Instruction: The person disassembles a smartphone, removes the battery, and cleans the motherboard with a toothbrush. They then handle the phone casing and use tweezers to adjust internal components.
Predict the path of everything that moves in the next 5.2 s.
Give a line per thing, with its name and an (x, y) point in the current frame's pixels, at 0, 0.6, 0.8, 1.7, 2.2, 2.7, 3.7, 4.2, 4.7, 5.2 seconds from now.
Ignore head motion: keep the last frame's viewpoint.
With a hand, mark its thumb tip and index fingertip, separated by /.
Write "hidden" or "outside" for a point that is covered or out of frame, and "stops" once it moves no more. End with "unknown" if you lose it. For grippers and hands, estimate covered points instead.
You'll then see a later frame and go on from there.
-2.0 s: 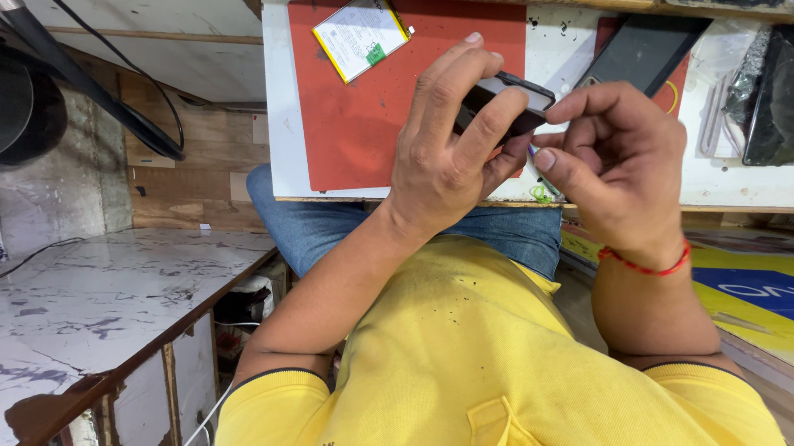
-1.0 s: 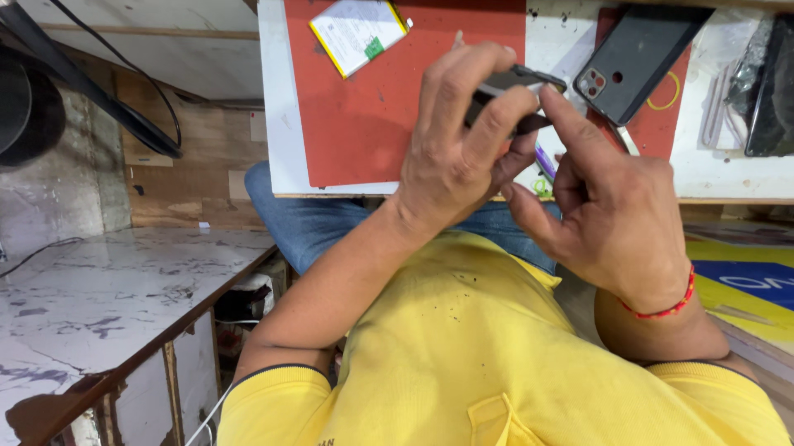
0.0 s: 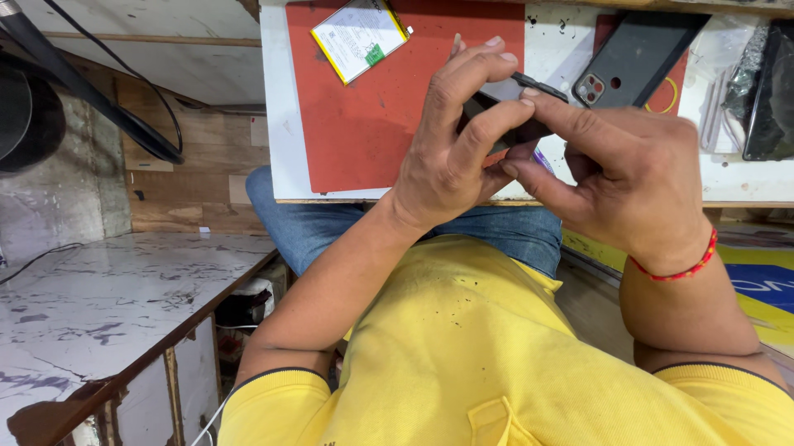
black smartphone with loose screen: (511, 105) (518, 102) (501, 102) (433, 71) (439, 78) (449, 81) (458, 83) (461, 89) (463, 89) (467, 90)
metal tweezers: hidden hidden hidden hidden (643, 157) (705, 160) (600, 165) (579, 175) (596, 171) (584, 175)
left hand: (541, 150)/(530, 103) (539, 151)/(525, 103) (535, 122)/(513, 86) (476, 96)/(442, 62) (486, 88)/(453, 60) (488, 98)/(456, 68) (493, 99)/(472, 60) (493, 103)/(472, 66) (488, 100)/(471, 62) (492, 106)/(475, 69)
right hand: (520, 160)/(528, 94) (505, 178)/(531, 100) (543, 141)/(568, 100) (630, 147)/(657, 130) (650, 163)/(672, 150) (686, 164)/(704, 161) (559, 134)/(568, 104) (537, 127)/(554, 104) (548, 114)/(560, 110) (543, 112)/(552, 107)

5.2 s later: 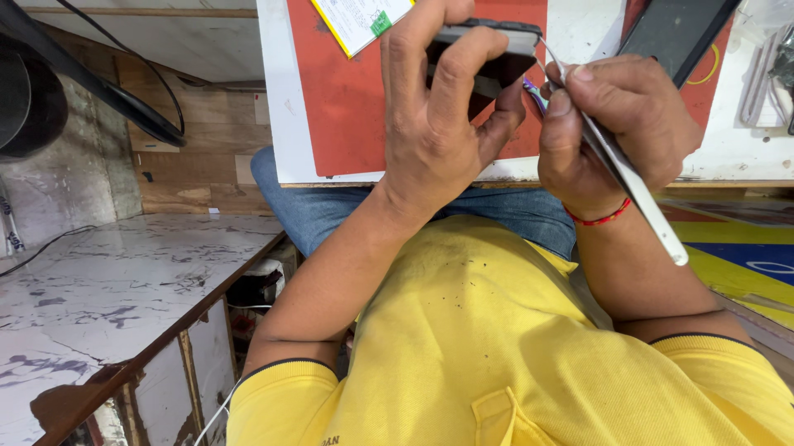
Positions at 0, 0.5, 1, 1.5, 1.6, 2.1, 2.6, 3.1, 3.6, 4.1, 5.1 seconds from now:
black smartphone with loose screen: (484, 59) (488, 61) (496, 59) (497, 60) (496, 63) (500, 71) (487, 73) (473, 74) (478, 60) (471, 71) (481, 119)
metal tweezers: (613, 151) (641, 136) (586, 159) (648, 146) (677, 135) (688, 70) (669, 72) (687, 44) (579, 45) (568, 51) (568, 51)
left hand: (510, 78)/(494, 35) (510, 79)/(496, 47) (518, 73)/(509, 38) (518, 75)/(510, 41) (517, 77)/(509, 44) (519, 84)/(514, 56) (512, 97)/(526, 69) (506, 98)/(495, 67) (510, 91)/(494, 42) (475, 106)/(492, 43) (459, 161)/(466, 104)
right hand: (568, 81)/(579, 76) (572, 82)/(585, 69) (557, 88)/(564, 82) (578, 75)/(589, 78) (586, 78)/(598, 79) (602, 55)/(606, 59) (588, 69)/(581, 71) (596, 77)/(586, 83) (533, 76)/(568, 15) (489, 97)/(513, 76) (499, 143)/(495, 118)

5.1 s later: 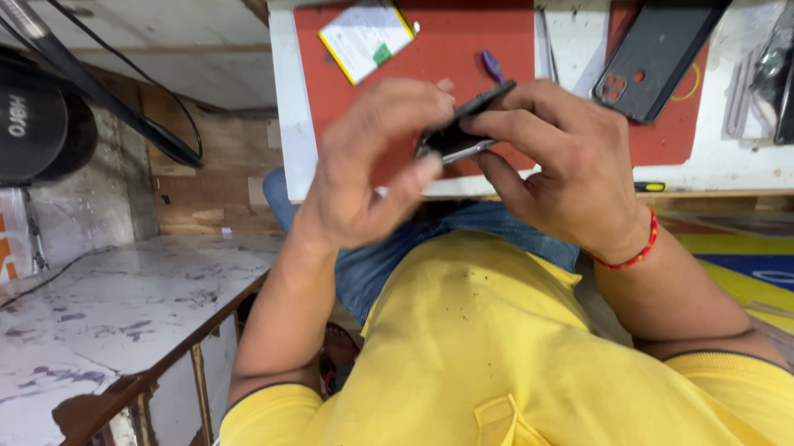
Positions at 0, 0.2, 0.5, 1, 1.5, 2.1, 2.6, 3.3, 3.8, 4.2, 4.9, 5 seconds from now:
black smartphone with loose screen: (465, 126) (468, 136) (479, 147) (480, 152) (472, 156) (462, 166) (465, 156) (464, 161) (357, 130) (358, 113) (423, 96) (434, 93)
left hand: (446, 165)/(449, 112) (454, 137)/(452, 104) (464, 138)/(464, 110) (470, 133)/(464, 106) (461, 120)/(456, 93) (455, 129)/(440, 93) (453, 119)/(442, 105) (434, 210)/(394, 155) (403, 170)/(359, 115) (330, 138)/(385, 85) (425, 104)/(416, 77) (434, 112)/(421, 96)
right hand: (484, 148)/(478, 125) (489, 153)/(482, 143) (503, 173)/(488, 162) (505, 187)/(475, 164) (504, 204)/(472, 173) (477, 196)/(460, 167) (473, 195)/(470, 176) (450, 186)/(470, 149) (421, 214)/(444, 152) (439, 193)/(459, 134) (419, 160)/(443, 76) (426, 148)/(455, 74)

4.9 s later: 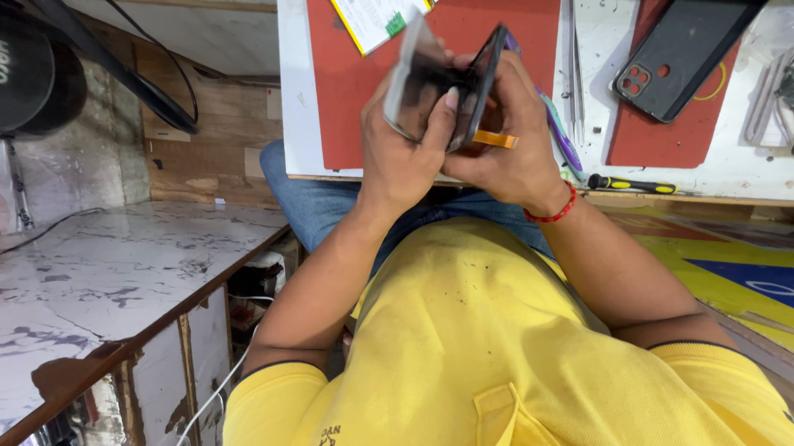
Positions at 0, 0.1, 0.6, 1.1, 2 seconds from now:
black smartphone with loose screen: (447, 89) (458, 87) (478, 98) (469, 94) (503, 113)
left hand: (449, 98)/(441, 69) (456, 107)/(443, 89) (446, 101)/(448, 92) (428, 87)/(429, 88) (487, 130)/(454, 54)
right hand: (435, 154)/(468, 70) (442, 143)/(481, 70) (441, 145)/(490, 78) (444, 152)/(486, 82) (462, 166)/(506, 84)

